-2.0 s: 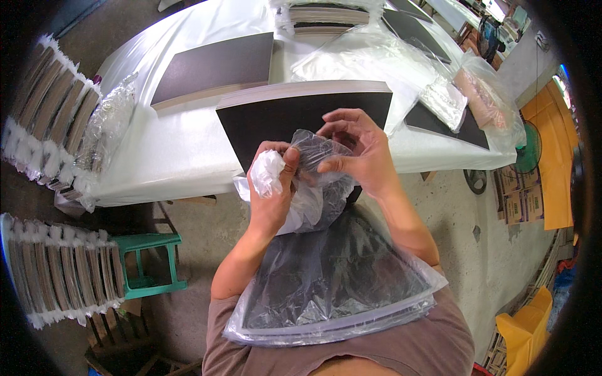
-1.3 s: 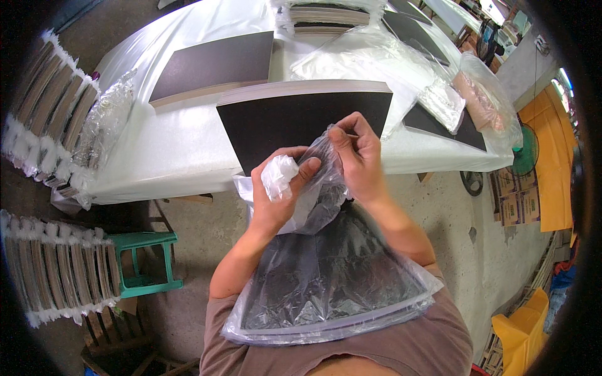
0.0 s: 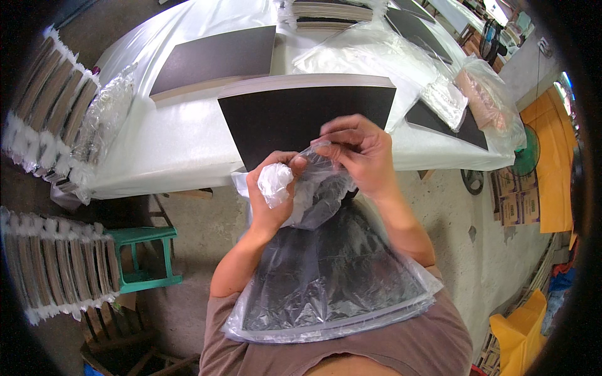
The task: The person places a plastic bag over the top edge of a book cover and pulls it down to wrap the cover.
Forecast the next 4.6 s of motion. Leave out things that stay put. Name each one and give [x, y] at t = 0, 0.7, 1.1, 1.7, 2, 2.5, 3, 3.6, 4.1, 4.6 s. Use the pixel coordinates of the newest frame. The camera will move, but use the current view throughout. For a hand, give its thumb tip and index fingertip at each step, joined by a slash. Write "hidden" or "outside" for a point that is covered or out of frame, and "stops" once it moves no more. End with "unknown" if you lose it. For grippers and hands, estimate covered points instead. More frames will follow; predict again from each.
bunch of clear plastic bags: [275, 184] [176, 177] [152, 174] [156, 180] [229, 194] [257, 199] [263, 195] [266, 193] [276, 220] [155, 186]
clear plastic bag: [320, 183] [259, 182] [298, 156] [266, 185] [297, 194] [311, 194] [309, 191] [309, 198] [335, 194] [254, 197]
left hand: [304, 164]/[303, 160] [189, 143]/[189, 142] [156, 147]/[161, 143] [161, 159]/[166, 154] [265, 173]/[260, 168] [298, 177]/[289, 164] [302, 172]/[294, 166] [304, 172]/[298, 164] [298, 260]/[318, 210] [182, 166]/[196, 147]
right hand: [323, 147]/[325, 127] [332, 196]/[331, 185] [396, 164]/[391, 120] [385, 173]/[384, 159] [348, 190]/[355, 147] [317, 159]/[327, 135] [319, 159]/[321, 129] [315, 154]/[312, 157] [383, 112]/[371, 120] [399, 230]/[355, 195]

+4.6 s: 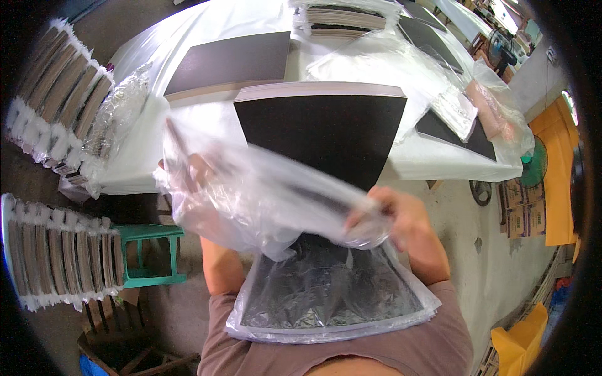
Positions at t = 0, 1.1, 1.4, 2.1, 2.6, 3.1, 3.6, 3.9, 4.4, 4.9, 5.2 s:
bunch of clear plastic bags: [169, 183] [176, 189] [226, 185] [203, 191] [243, 192] [253, 205] [245, 158] [290, 178] [299, 185] [327, 131] [333, 139]
clear plastic bag: [268, 199] [283, 199] [326, 173] [319, 160] [327, 208] [331, 262] [327, 274] [334, 288] stops
black and white book cover: [318, 141] [318, 141] [318, 141] [319, 176] [326, 212] [331, 262] [327, 274] [334, 288] stops
left hand: [197, 165]/[211, 147] [235, 209]/[244, 186] [247, 184]/[241, 161] [236, 169]/[232, 158] [262, 196]/[265, 192] [259, 213]/[254, 209] [219, 172]/[254, 109] [299, 186]/[310, 153] [285, 172]/[296, 167] [328, 143]/[305, 111] [308, 138]/[300, 112]
right hand: [406, 238]/[365, 202] [372, 232]/[344, 195] [404, 182]/[399, 154] [421, 139]/[423, 133] [389, 209]/[379, 194] [377, 209]/[375, 201] [339, 280]/[306, 264] [328, 202]/[323, 166] [330, 164]/[335, 172] [334, 132]/[338, 105] [355, 122]/[354, 81]

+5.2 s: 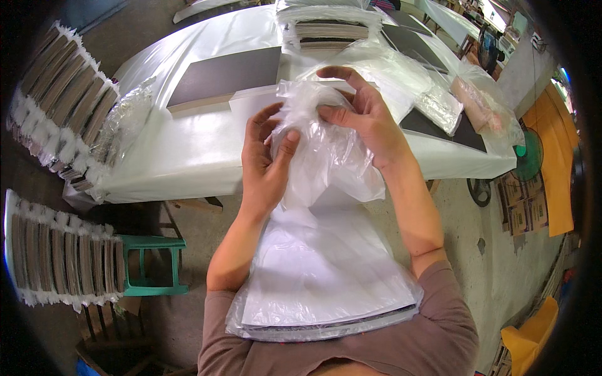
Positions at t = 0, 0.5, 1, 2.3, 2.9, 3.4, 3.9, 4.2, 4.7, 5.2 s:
bunch of clear plastic bags: [310, 127] [295, 153] [306, 161] [246, 170] [292, 147] [255, 126] [231, 132] [164, 158] [257, 211] [198, 189]
clear plastic bag: hidden hidden hidden [306, 158] [202, 178] [312, 166] [292, 163] [270, 171] [346, 178] [314, 191]
left hand: [289, 126]/[283, 108] [286, 140]/[308, 151] [284, 142]/[309, 152] [239, 152]/[246, 151] [299, 154]/[291, 116] [274, 120]/[281, 120] [239, 137]/[252, 129] [165, 170]/[191, 132] [276, 214]/[273, 176] [272, 211]/[274, 179]
right hand: [326, 109]/[325, 77] [290, 166]/[290, 160] [320, 136]/[327, 122] [346, 117]/[345, 117] [323, 143]/[318, 126] [320, 124]/[329, 124] [340, 189]/[322, 174] [363, 215]/[334, 188] [370, 214]/[338, 183] [368, 215]/[340, 185]

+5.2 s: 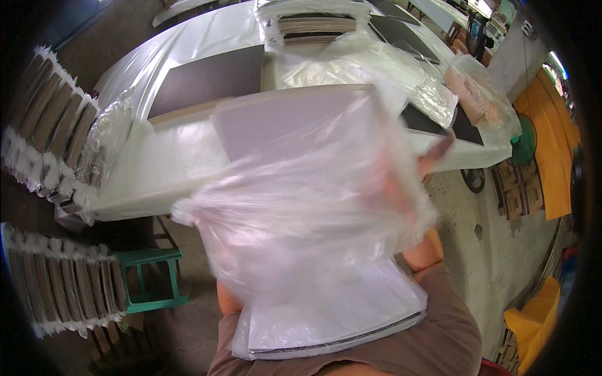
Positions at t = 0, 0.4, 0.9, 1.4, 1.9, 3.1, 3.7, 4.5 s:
bunch of clear plastic bags: [187, 211] [201, 175] [209, 198] [229, 203] [245, 236] [263, 201] [256, 188] [208, 201]
clear plastic bag: [310, 207] [289, 178] [299, 171] [310, 176] [331, 286] [323, 289] stops
black and white book cover: [296, 136] [296, 136] [304, 171] [308, 181] [331, 286] [323, 289] stops
left hand: [267, 227]/[266, 192] [221, 188]/[212, 152] [212, 175]/[209, 166] [240, 199]/[241, 189] [255, 233]/[253, 229] [238, 184]/[263, 172] [286, 184]/[280, 169] [194, 184]/[207, 192]
right hand: [370, 231]/[337, 200] [384, 169]/[367, 112] [403, 142]/[394, 120] [389, 186]/[381, 167] [371, 228]/[363, 213] [292, 153]/[294, 151] [291, 160]/[294, 158] [362, 114]/[359, 112]

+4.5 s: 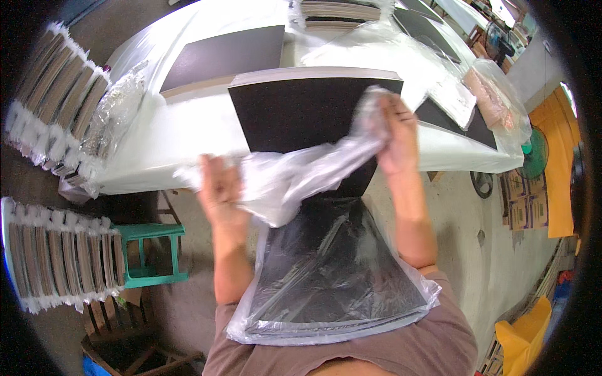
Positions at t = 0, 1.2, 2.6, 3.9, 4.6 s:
bunch of clear plastic bags: [214, 179] [260, 141] [198, 176] [229, 186] [256, 195]
clear plastic bag: [310, 169] [313, 179] [333, 190] [318, 143] [330, 271]
black and white book cover: [313, 127] [313, 127] [313, 127] [316, 172] [330, 271]
left hand: [200, 160]/[213, 170] [283, 136]/[290, 141] [215, 180]/[227, 149] [231, 140]/[239, 134] [269, 206]/[267, 202]
right hand: [382, 99]/[379, 97] [324, 140]/[334, 134] [378, 236]/[351, 194] [430, 138]/[422, 115] [359, 194]/[358, 188]

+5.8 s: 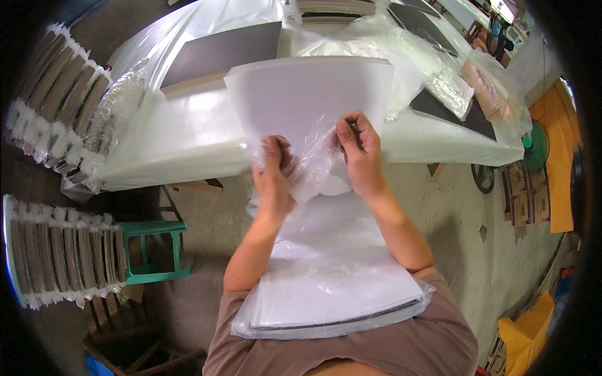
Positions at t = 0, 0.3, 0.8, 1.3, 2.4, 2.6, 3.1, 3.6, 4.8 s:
bunch of clear plastic bags: [262, 155] [295, 125] [287, 133] [287, 136] [241, 168] [181, 169] [229, 163] [229, 107] [246, 199]
clear plastic bag: [312, 162] [319, 164] [320, 169] [325, 164] [354, 175] [331, 202] [334, 143] [309, 102] [331, 265]
black and white book cover: [310, 111] [310, 111] [310, 111] [310, 111] [310, 111] [310, 111] [310, 111] [310, 111] [332, 264]
left hand: [270, 139]/[288, 144] [327, 138]/[323, 130] [327, 148]/[315, 128] [318, 135]/[316, 124] [206, 160]/[228, 135] [206, 165]/[219, 141] [245, 180]/[247, 149] [220, 118]/[221, 77] [260, 202]/[259, 195]
right hand: [340, 122]/[340, 130] [340, 116]/[350, 111] [324, 133]/[334, 98] [331, 127]/[335, 119] [386, 200]/[362, 178] [372, 195]/[356, 171] [447, 158]/[425, 119] [398, 99]/[398, 65] [385, 206]/[380, 191]

